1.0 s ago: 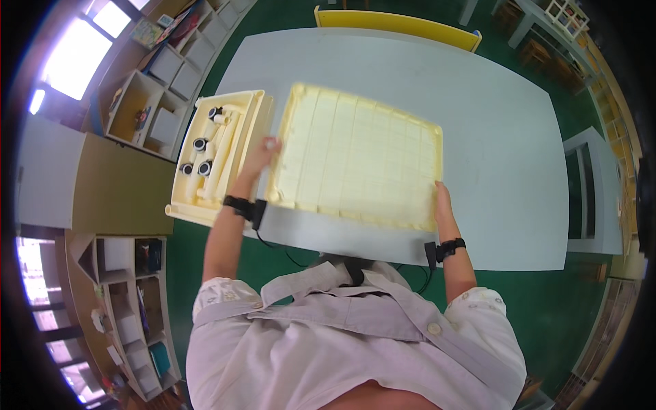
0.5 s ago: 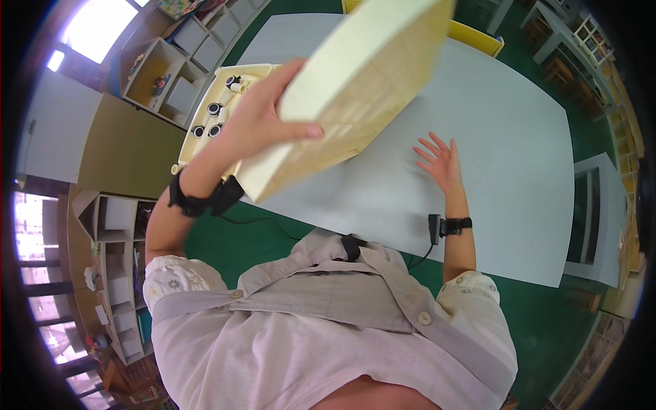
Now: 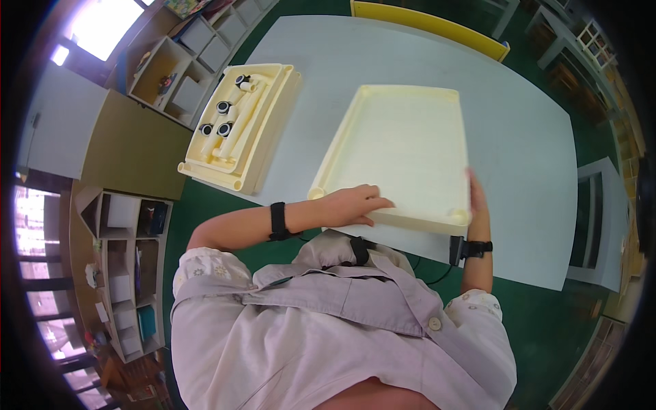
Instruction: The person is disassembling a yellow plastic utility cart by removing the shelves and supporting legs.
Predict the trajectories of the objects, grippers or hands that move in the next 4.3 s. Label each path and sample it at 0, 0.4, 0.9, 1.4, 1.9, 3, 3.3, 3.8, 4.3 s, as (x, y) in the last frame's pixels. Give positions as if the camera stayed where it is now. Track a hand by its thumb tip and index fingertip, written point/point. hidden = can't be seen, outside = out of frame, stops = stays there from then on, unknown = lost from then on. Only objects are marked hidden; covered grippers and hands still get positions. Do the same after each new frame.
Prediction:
shallow yellow cart shelf: (398, 156) (363, 150) (364, 146) (364, 146) (364, 146) hidden hidden hidden hidden
stack of yellow trays with legs and casters: (238, 125) (238, 125) (238, 125) (249, 135) (244, 137) (241, 131) (244, 133) (238, 130) (230, 132)
left hand: (373, 223)/(391, 206) (337, 216)/(350, 206) (165, 141)/(173, 134) (204, 146)/(217, 151) (208, 153)/(217, 142) (212, 147)/(224, 136) (216, 143)/(226, 146) (212, 146)/(222, 150) (205, 149)/(215, 154)
right hand: (470, 168)/(450, 168) (402, 190)/(407, 175) (315, 127)/(323, 120) (291, 139)/(287, 143) (289, 142)/(284, 142) (277, 145)/(286, 139) (282, 153)/(291, 149) (287, 153)/(284, 153) (286, 153)/(280, 154)

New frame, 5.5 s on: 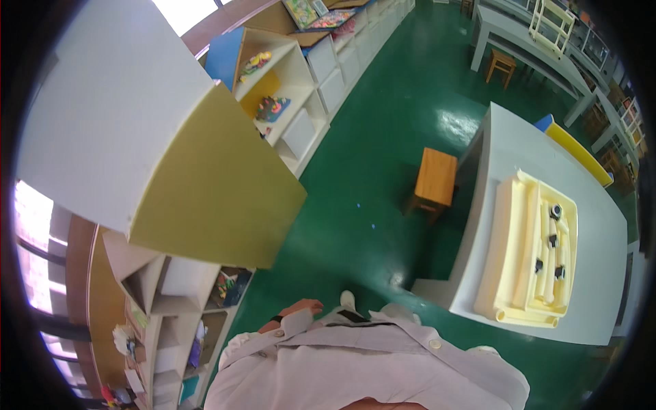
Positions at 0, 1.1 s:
left hand: (318, 310)/(318, 304) (345, 50)/(359, 22)
right hand: (466, 357)/(472, 353) (434, 129)/(435, 131)

